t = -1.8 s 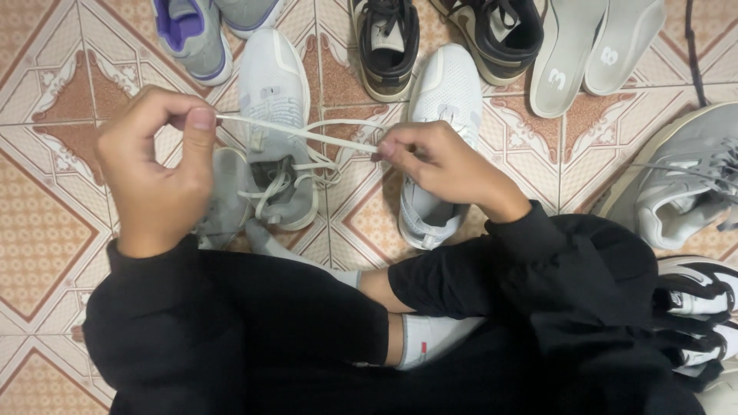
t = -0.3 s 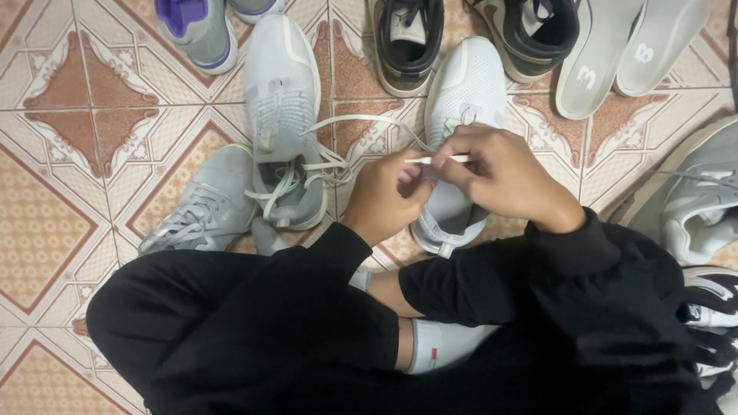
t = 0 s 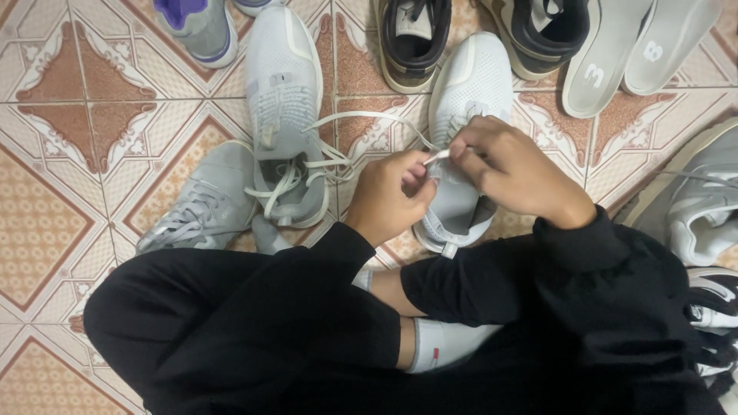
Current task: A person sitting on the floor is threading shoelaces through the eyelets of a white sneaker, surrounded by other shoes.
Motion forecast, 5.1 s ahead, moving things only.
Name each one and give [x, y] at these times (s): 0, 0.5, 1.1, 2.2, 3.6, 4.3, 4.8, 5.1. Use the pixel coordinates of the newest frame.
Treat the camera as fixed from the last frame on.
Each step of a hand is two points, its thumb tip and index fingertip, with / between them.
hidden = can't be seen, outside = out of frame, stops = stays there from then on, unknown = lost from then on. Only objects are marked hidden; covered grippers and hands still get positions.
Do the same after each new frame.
white shoelace: [439, 154] [480, 154] [369, 179] [458, 165] [488, 180] [475, 177] [502, 175] [486, 176]
left hand: [432, 185]/[432, 161] [434, 192]/[435, 162] [437, 180]/[440, 154] [418, 150]/[423, 160] [456, 207]/[466, 172] [448, 206]/[452, 183] [444, 203]/[452, 184] [441, 205]/[452, 185]
right hand: [459, 155]/[464, 172] [532, 86]/[520, 97] [382, 180]/[378, 183] [498, 174]/[494, 173] [591, 182]/[575, 138] [615, 165]/[611, 150] [733, 107]/outside outside

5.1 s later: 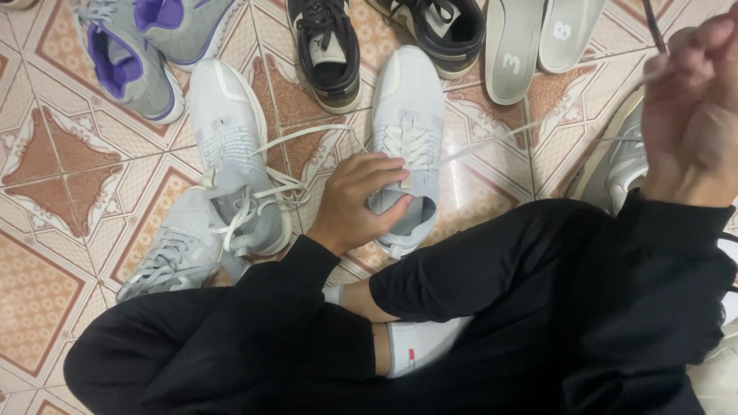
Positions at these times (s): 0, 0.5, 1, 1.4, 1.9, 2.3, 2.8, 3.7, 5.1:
white shoelace: [444, 158] [375, 162] [388, 159] [418, 152] [414, 153] [404, 154] [398, 146] [302, 153] [370, 159]
left hand: [403, 196]/[406, 174] [402, 202]/[402, 181] [377, 174]/[378, 162] [372, 174]/[374, 164] [376, 175]/[378, 163] [390, 178]/[391, 166] [392, 165]/[390, 160] [152, 142]/[143, 142] [383, 187]/[379, 163]
right hand: [733, 30]/[716, 15] [395, 159]/[396, 173] [405, 163]/[412, 174] [463, 147]/[463, 165] [452, 170]/[444, 178] [424, 162]/[436, 186] [412, 164]/[429, 181] [375, 142]/[357, 140] [379, 156]/[384, 166]

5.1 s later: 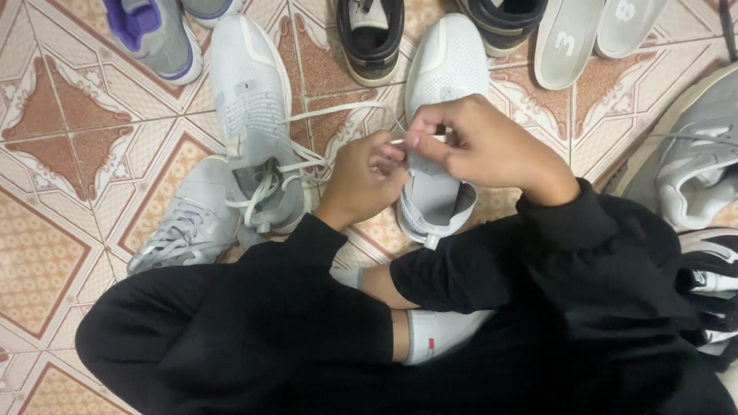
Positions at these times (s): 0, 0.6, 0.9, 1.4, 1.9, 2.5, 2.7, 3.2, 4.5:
white shoelace: [401, 141] [452, 136] [432, 140] [456, 140] [441, 136] [407, 139] [417, 143] [418, 143] [363, 144]
left hand: [409, 173]/[405, 148] [415, 155]/[411, 157] [412, 154]/[410, 156] [413, 161]/[412, 158] [470, 200]/[483, 166] [413, 160]/[406, 155] [420, 157]/[406, 151] [411, 147]/[410, 148] [233, 149]/[246, 143]
right hand: [418, 135]/[420, 147] [587, 13]/[564, 26] [432, 96]/[428, 110] [688, 6]/[685, 32] [608, 67]/[577, 57] [420, 140]/[422, 150] [431, 149]/[439, 156] [429, 153]/[443, 159] [424, 151]/[426, 155]

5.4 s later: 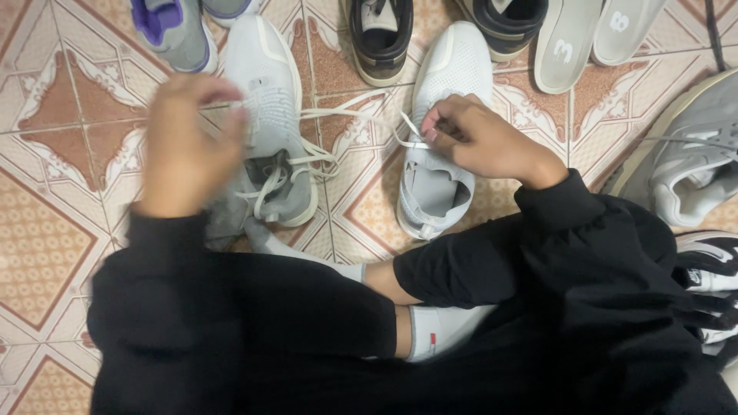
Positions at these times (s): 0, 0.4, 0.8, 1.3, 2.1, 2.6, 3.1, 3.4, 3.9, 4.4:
white shoelace: [404, 141] [403, 139] [401, 134] [421, 121] [453, 140] [464, 154] [446, 158] [450, 154] [454, 148] [473, 162]
left hand: [240, 119]/[238, 104] [398, 170]/[392, 163] [407, 182]/[405, 178] [407, 179]/[404, 177] [446, 122]/[449, 144] [414, 133]/[420, 160] [428, 137]/[433, 145] [442, 163]/[437, 172] [446, 166]/[446, 172] [475, 172]/[475, 160]
right hand: [436, 138]/[430, 137] [420, 142]/[421, 135] [416, 147]/[422, 146] [428, 122]/[429, 125] [461, 101]/[465, 100] [483, 152]/[479, 162] [469, 177]/[468, 186] [471, 179]/[463, 175] [464, 175]/[459, 167] [494, 166]/[498, 170]

